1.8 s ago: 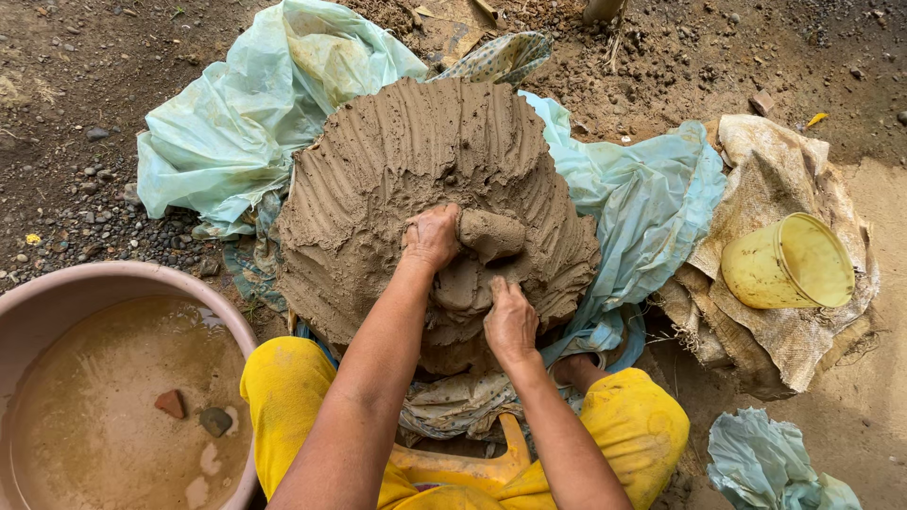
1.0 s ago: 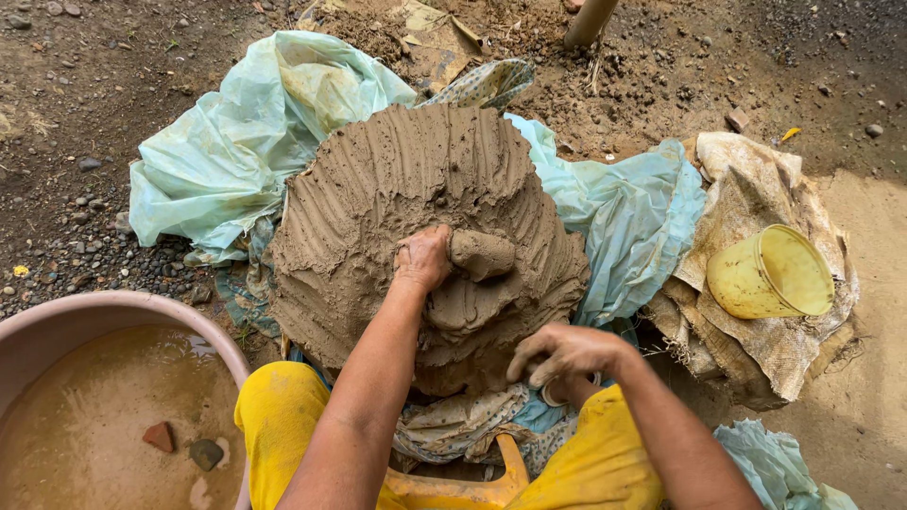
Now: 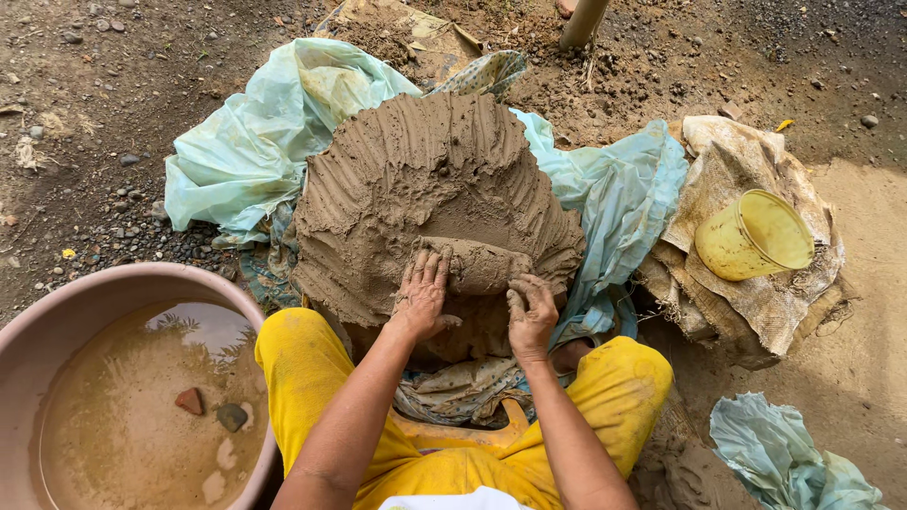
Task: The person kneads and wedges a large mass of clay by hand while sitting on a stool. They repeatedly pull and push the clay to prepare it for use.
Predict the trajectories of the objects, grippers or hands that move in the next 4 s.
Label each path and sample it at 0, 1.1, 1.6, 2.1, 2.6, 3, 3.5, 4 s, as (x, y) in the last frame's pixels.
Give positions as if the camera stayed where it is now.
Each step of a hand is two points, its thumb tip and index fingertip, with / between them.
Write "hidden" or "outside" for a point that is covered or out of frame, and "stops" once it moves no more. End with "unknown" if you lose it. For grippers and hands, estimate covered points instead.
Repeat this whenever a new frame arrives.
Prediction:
hand-sized lump of brown clay: (473, 266) (474, 268) (472, 268) (472, 269) (472, 267) (477, 266) (477, 241) (480, 252)
left hand: (461, 323)/(443, 256) (458, 319)/(443, 254) (457, 321)/(442, 256) (456, 319)/(441, 254) (455, 318)/(443, 254) (446, 277)/(473, 236) (448, 222)/(457, 220) (477, 284)/(466, 230)
right hand: (513, 295)/(518, 284) (496, 327)/(493, 321) (588, 213)/(594, 168) (511, 305)/(504, 280) (491, 309)/(484, 275) (486, 294)/(494, 243) (507, 246)/(501, 215) (492, 284)/(508, 240)

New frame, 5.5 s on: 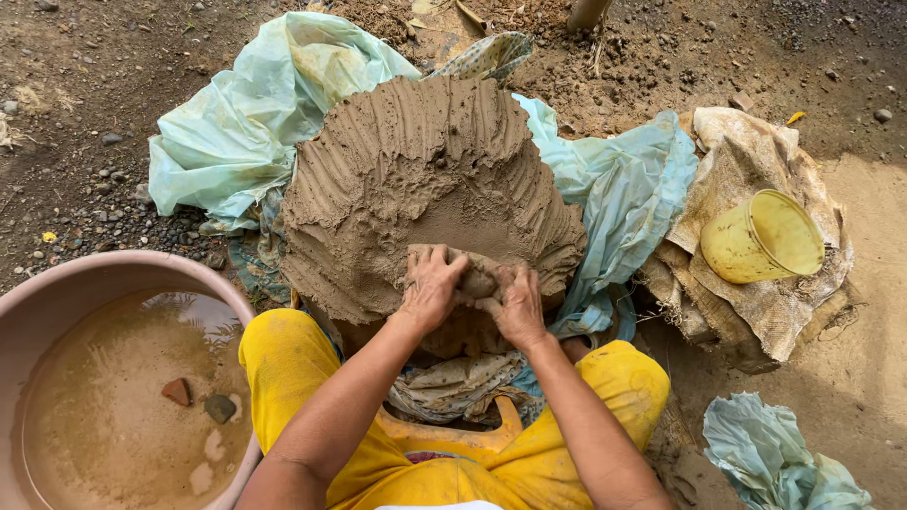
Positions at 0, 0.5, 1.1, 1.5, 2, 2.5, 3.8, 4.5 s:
hand-sized lump of brown clay: (473, 276) (475, 251) (487, 264) (486, 317) (454, 259) (462, 272) (467, 287) (477, 225)
left hand: (456, 286)/(462, 264) (447, 234)/(462, 225) (442, 228)/(452, 222) (453, 313)/(458, 307) (394, 267)/(424, 266) (459, 300)/(426, 233) (450, 310)/(454, 267) (450, 223)/(453, 195)
right hand: (485, 297)/(500, 258) (497, 247)/(495, 215) (517, 279)/(543, 254) (541, 323)/(554, 311) (460, 296)/(445, 251) (468, 311)/(490, 239) (467, 323)/(500, 275) (516, 241)/(517, 202)

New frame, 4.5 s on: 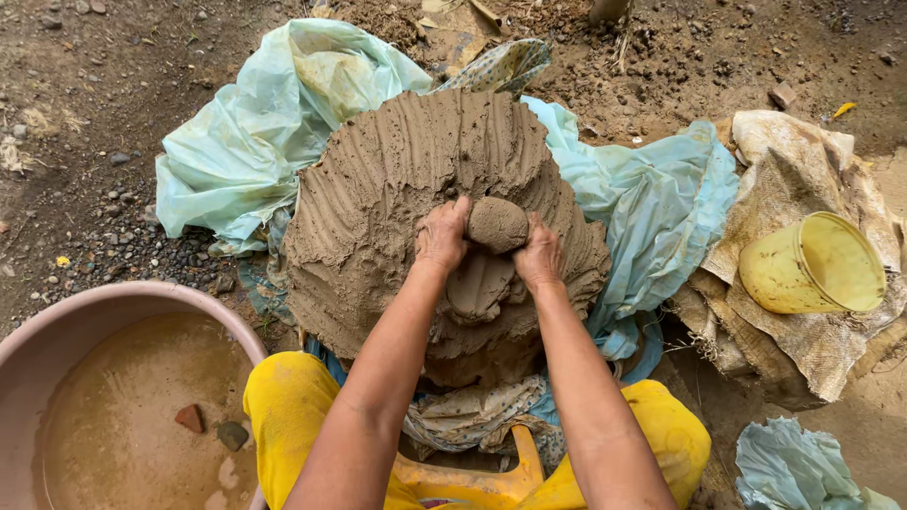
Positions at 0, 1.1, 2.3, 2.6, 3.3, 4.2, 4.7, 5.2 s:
hand-sized lump of brown clay: (490, 238) (497, 240) (494, 249) (495, 270) (493, 274) (482, 306) (487, 271) (505, 279)
left hand: (461, 237)/(465, 207) (453, 221)/(464, 215) (460, 223)/(469, 222) (488, 287)/(472, 226) (460, 261)/(475, 238) (467, 327)/(462, 299) (471, 252)/(480, 238) (464, 253)/(480, 231)
right hand: (533, 254)/(536, 210) (530, 252)/(539, 215) (537, 250)/(530, 220) (510, 293)/(541, 251) (522, 272)/(533, 262) (494, 343)/(516, 298) (511, 285)/(514, 250) (513, 310)/(556, 279)

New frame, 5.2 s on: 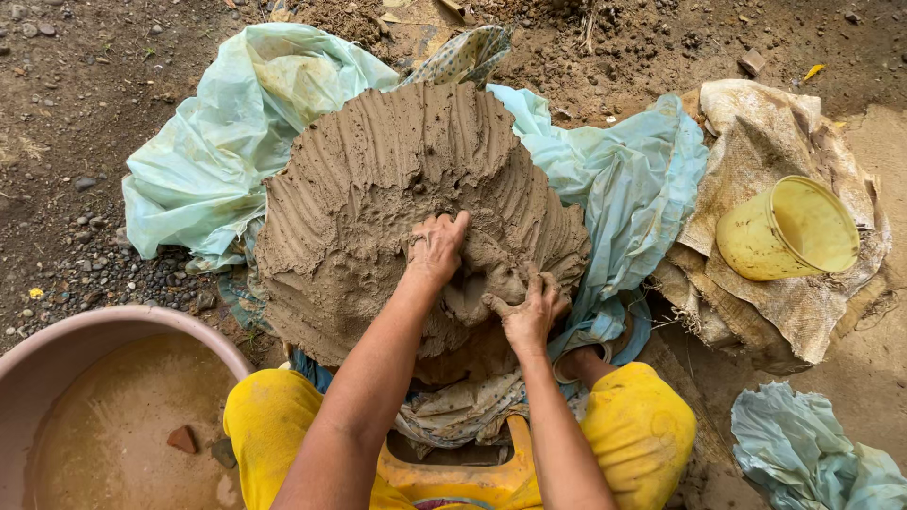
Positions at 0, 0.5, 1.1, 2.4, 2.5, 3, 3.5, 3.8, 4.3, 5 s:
hand-sized lump of brown clay: (485, 273) (482, 288) (435, 251) (461, 236) (459, 234) (458, 287) (465, 242) (464, 241) (464, 292) (470, 234)
left hand: (443, 252)/(456, 229) (444, 288)/(456, 271) (416, 282)/(406, 270) (418, 227)/(422, 212) (421, 227)/(423, 207) (449, 330)/(425, 265) (425, 227)/(430, 215) (458, 274)/(433, 203) (443, 294)/(443, 263) (429, 219)/(436, 202)
right hand: (496, 303)/(534, 269) (517, 311)/(534, 289) (446, 233)/(405, 200) (507, 229)/(498, 228) (502, 225)/(499, 234) (465, 321)/(508, 267) (504, 249)/(504, 209) (487, 257)/(501, 209) (482, 318)/(499, 268) (508, 244)/(511, 218)

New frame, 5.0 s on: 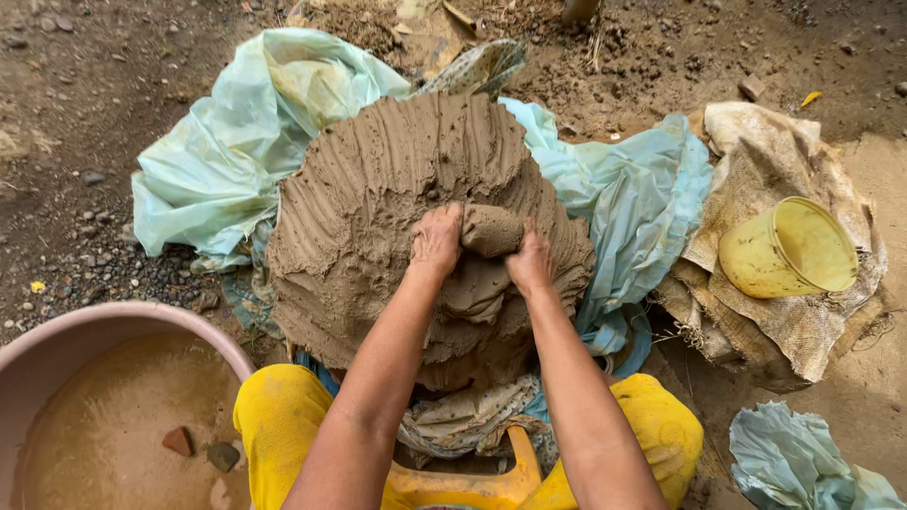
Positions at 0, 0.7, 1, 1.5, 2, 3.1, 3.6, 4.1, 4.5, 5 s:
hand-sized lump of brown clay: (485, 244) (484, 275) (486, 251) (488, 290) (485, 263) (481, 276) (487, 260) (483, 290) (459, 268) (511, 330)
left hand: (445, 228)/(453, 211) (462, 263)/(459, 238) (439, 235)/(452, 230) (476, 320)/(457, 252) (456, 244)/(460, 240) (457, 291)/(473, 263) (469, 230)/(478, 219) (477, 318)/(480, 278) (358, 316)/(341, 296) (130, 412)/(117, 407)
right hand: (522, 255)/(525, 229) (509, 298)/(522, 258) (529, 246)/(521, 229) (492, 324)/(525, 273) (524, 273)/(522, 242) (514, 287)/(500, 265) (520, 245)/(519, 220) (519, 340)/(550, 274) (515, 290)/(516, 243) (536, 345)/(538, 305)

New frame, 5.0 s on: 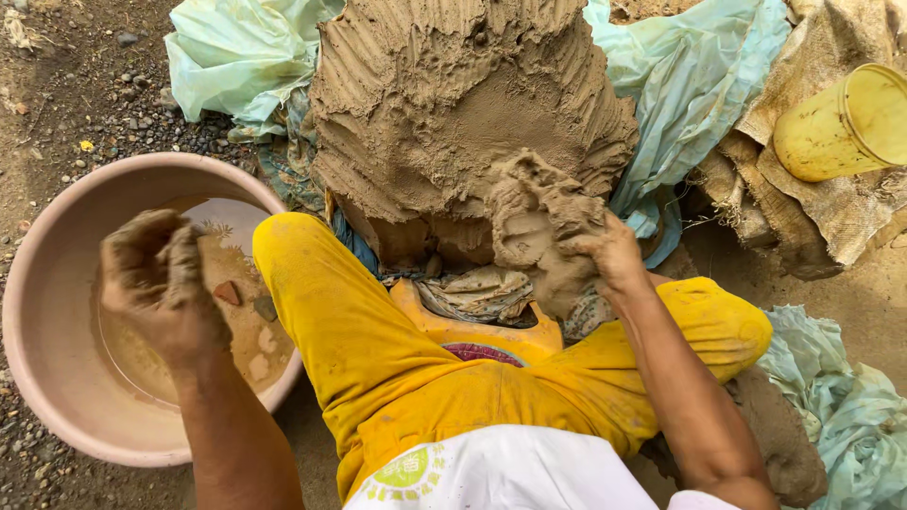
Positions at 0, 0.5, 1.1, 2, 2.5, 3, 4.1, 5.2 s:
hand-sized lump of brown clay: (546, 231) outside outside (717, 427) (751, 434) stops
left hand: (203, 230)/(191, 221) (467, 252)/(478, 229) (507, 227)/(520, 208) (443, 246)/(448, 227) (416, 177)/(418, 112) (457, 177)/(446, 134) (520, 217)/(500, 170) (492, 254)/(505, 223)
right hand: (571, 240)/(577, 203) outside (708, 477)/(755, 475) (763, 417)/(795, 420) (886, 422)/(885, 422) (462, 313)/(443, 300) (558, 243)/(561, 212) (580, 259)/(514, 243)

